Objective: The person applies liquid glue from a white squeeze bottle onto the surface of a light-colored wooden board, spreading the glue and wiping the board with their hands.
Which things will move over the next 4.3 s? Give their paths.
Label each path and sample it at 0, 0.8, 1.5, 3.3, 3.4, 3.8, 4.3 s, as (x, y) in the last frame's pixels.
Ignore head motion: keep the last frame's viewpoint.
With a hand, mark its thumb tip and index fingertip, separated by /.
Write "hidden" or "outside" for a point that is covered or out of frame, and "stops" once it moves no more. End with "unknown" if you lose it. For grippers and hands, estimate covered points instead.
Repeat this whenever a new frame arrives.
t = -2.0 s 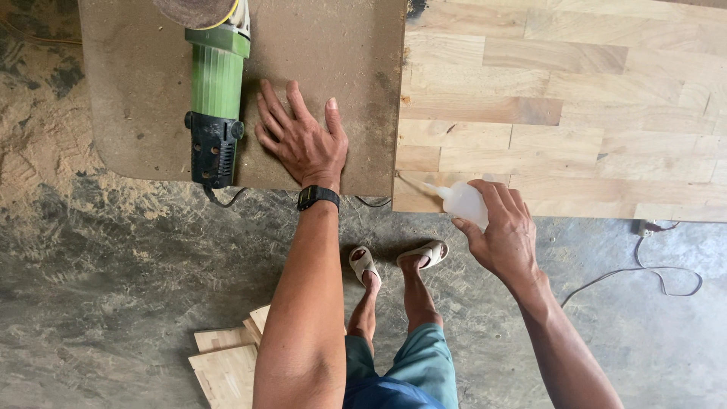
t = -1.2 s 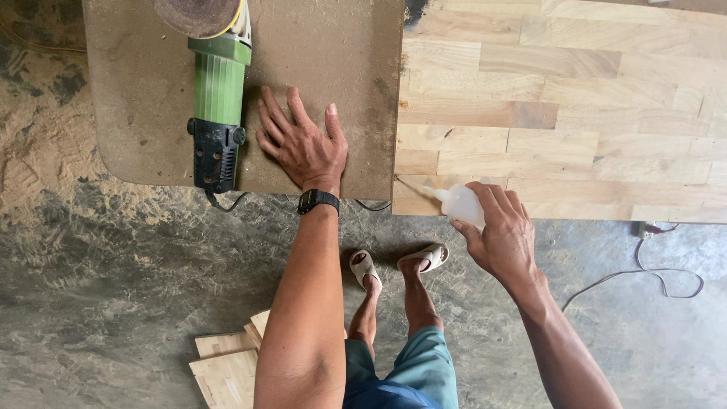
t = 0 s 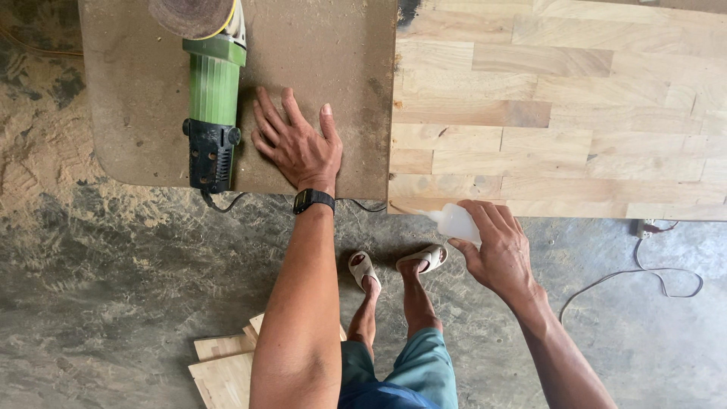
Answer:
white squeeze glue bottle: (460, 224) (461, 226) outside outside outside outside outside
left hand: (325, 107)/(287, 91) (322, 108)/(286, 93) (341, 98)/(306, 89) unknown
right hand: (449, 241)/(459, 206) (452, 245)/(461, 207) (723, 76)/outside (719, 70)/outside (718, 71)/outside outside outside

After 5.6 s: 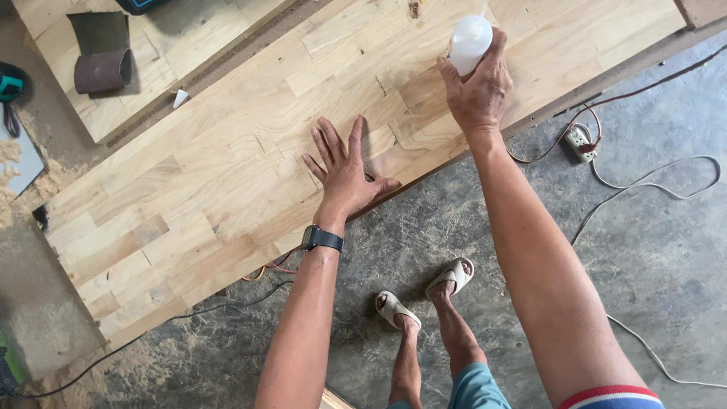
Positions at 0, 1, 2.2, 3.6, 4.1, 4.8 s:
white squeeze glue bottle: (469, 44) (465, 42) (458, 226) stops
left hand: (401, 183)/(357, 117) (368, 155)/(320, 131) (361, 225)/(297, 161) stops
right hand: (440, 54)/(486, 32) (437, 56)/(483, 26) (452, 244)/(460, 216) (451, 239)/(460, 215) stops

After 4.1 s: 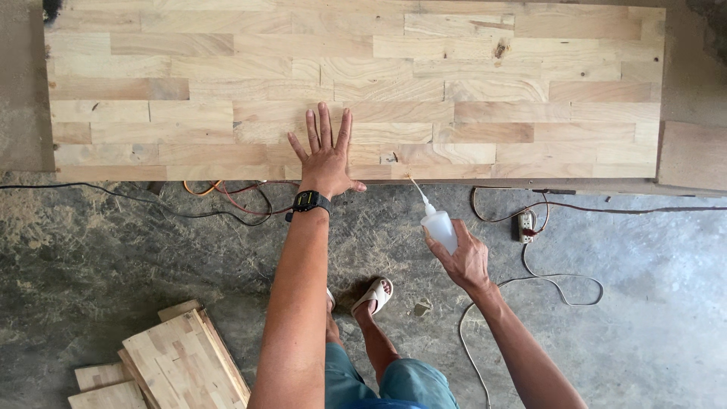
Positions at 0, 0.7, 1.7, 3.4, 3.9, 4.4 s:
white squeeze glue bottle: (440, 232) (439, 231) (439, 231) (541, 148) (494, 107) (498, 94)
left hand: (363, 193)/(346, 110) (363, 193)/(345, 110) (362, 193)/(345, 111) outside unknown
right hand: (429, 240)/(443, 227) (428, 240)/(443, 227) (429, 239)/(445, 225) (529, 137)/(554, 148) (470, 101)/(510, 102) (482, 92)/(512, 88)

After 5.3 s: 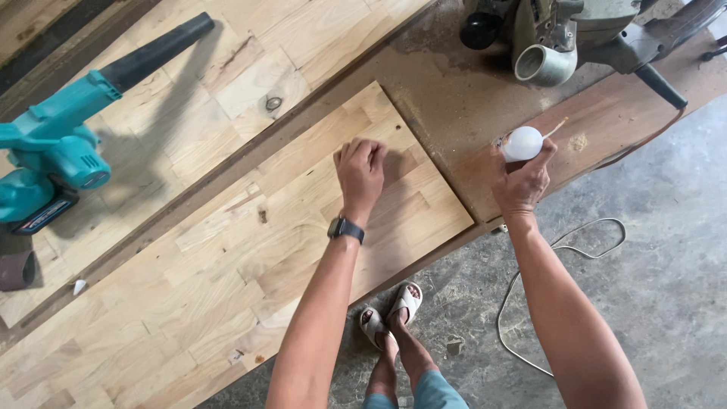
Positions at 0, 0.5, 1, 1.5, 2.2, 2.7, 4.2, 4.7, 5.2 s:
white squeeze glue bottle: (520, 145) (523, 145) (521, 145) (519, 145) (518, 146) (522, 144) (476, 160) (465, 143) (457, 143)
left hand: (385, 147)/(380, 152) (406, 121)/(402, 123) (406, 120)/(402, 123) (407, 110)/(402, 112) (409, 149)/(410, 115) (411, 153)/(408, 110) (326, 267)/(300, 250) (338, 244)/(302, 240) (338, 242)/(303, 240)
right hand: (493, 148)/(537, 140) (496, 146)/(538, 139) (496, 148)/(538, 139) (495, 148)/(536, 140) (491, 150)/(535, 142) (495, 149)/(537, 141) (430, 209)/(435, 181) (462, 163)/(462, 132) (453, 160)/(456, 132)

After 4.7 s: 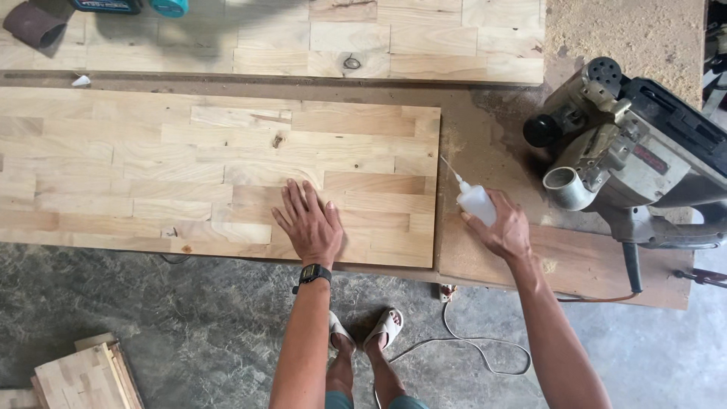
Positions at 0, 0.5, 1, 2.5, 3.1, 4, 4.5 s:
white squeeze glue bottle: (477, 203) (473, 198) (473, 197) (421, 215) (442, 211) (434, 214) (436, 201)
left hand: (331, 206)/(306, 183) (332, 204)/(307, 183) (334, 204)/(308, 183) (334, 205)/(306, 184) (267, 175)/(248, 144) (274, 166)/(277, 133) (278, 190)/(269, 156)
right hand: (464, 215)/(481, 194) (461, 208)/(477, 191) (460, 207)/(476, 190) (398, 216)/(431, 205) (419, 209)/(468, 211) (410, 215)/(459, 216) (444, 207)/(440, 195)

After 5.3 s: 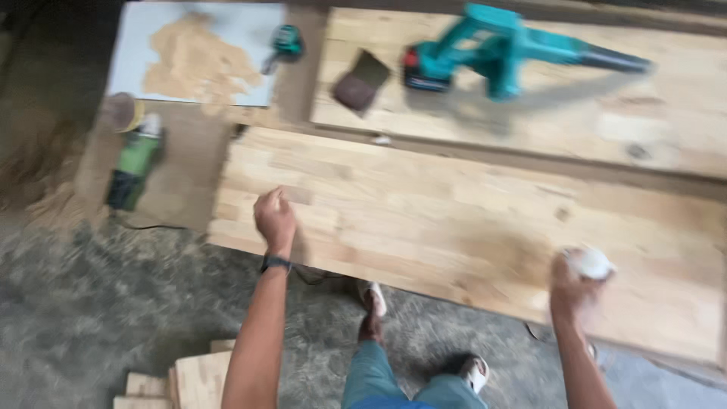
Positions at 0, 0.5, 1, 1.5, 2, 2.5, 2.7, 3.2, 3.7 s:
white squeeze glue bottle: (590, 265) (573, 292) (565, 271) (655, 279) (652, 278) (653, 274) (659, 277) (650, 275) (635, 273)
left hand: (283, 197)/(282, 191) (225, 93)/(229, 88) unknown
right hand: (565, 254)/(595, 261) (558, 272)/(593, 300) (548, 252)/(586, 279) (624, 258)/(661, 280) (624, 262)/(674, 286) (627, 259)/(674, 281) (638, 266)/(675, 280) (636, 266)/(675, 282) (642, 269)/(633, 264)

